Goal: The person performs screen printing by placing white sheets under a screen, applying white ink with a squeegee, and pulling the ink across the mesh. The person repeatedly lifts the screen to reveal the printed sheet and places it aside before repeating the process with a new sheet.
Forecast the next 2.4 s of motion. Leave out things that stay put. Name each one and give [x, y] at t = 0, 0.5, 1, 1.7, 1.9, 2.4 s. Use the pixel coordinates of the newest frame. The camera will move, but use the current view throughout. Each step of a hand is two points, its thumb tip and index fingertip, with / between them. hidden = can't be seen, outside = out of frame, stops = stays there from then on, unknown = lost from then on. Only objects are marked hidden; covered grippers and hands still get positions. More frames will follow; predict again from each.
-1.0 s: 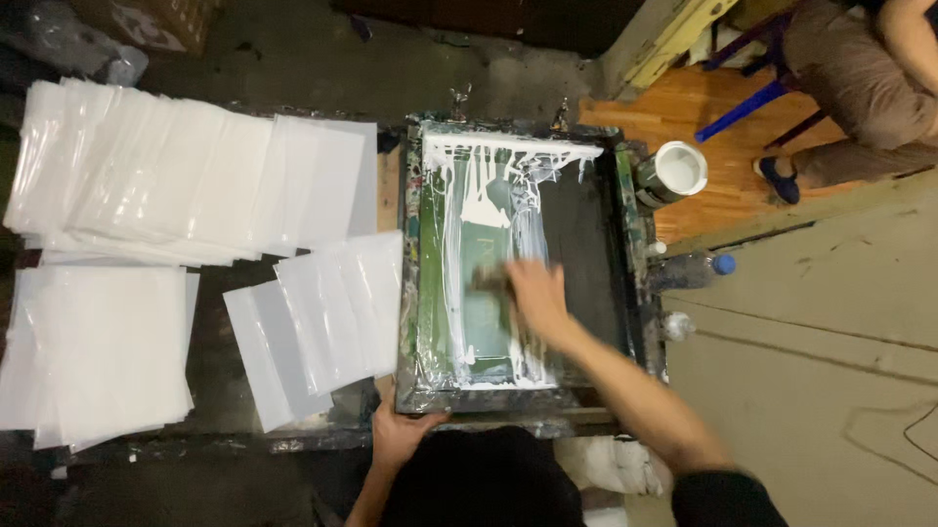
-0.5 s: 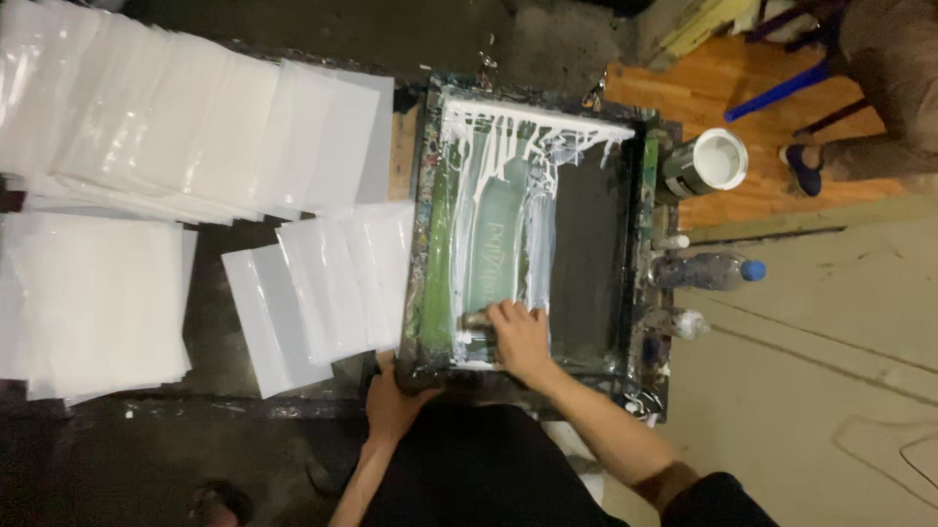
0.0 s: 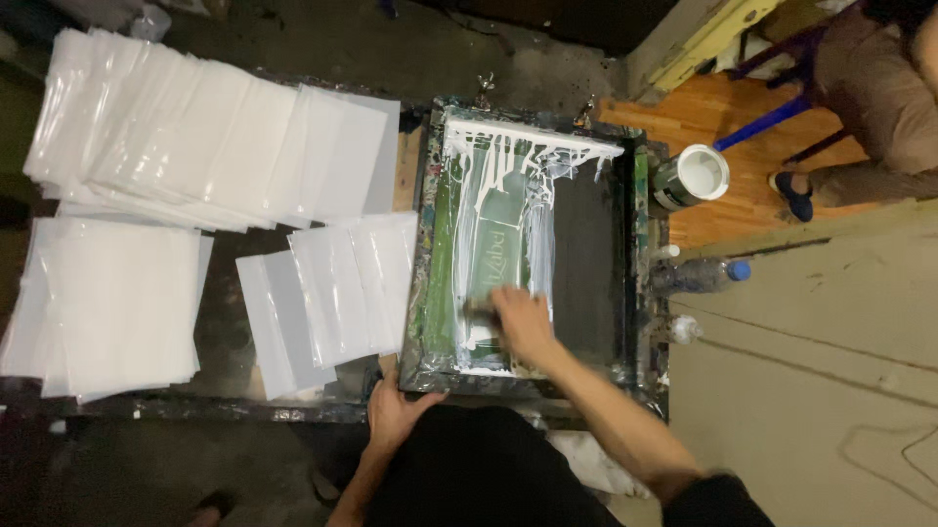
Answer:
ink-stained squeegee: [491, 306] [668, 193] [707, 71] [714, 108] [722, 109] hidden
screen printing frame with green mesh: [528, 256] [625, 226] [660, 150] [661, 166] [668, 167] hidden
translucent white plastic sheet: hidden [473, 301] [363, 270] [339, 271] stops
translucent white plastic sheet: hidden hidden [460, 297] [493, 277] [496, 277] [505, 277]
left hand: [441, 395]/[406, 372] [450, 257]/[433, 249] [315, 280]/[309, 284] [488, 331]/[495, 289] [497, 328]/[503, 287] [504, 325]/[508, 286]
right hand: [498, 321]/[491, 307] [679, 210]/[705, 187] [698, 134]/[745, 69] [712, 127]/[742, 98] [720, 131]/[761, 72] unknown

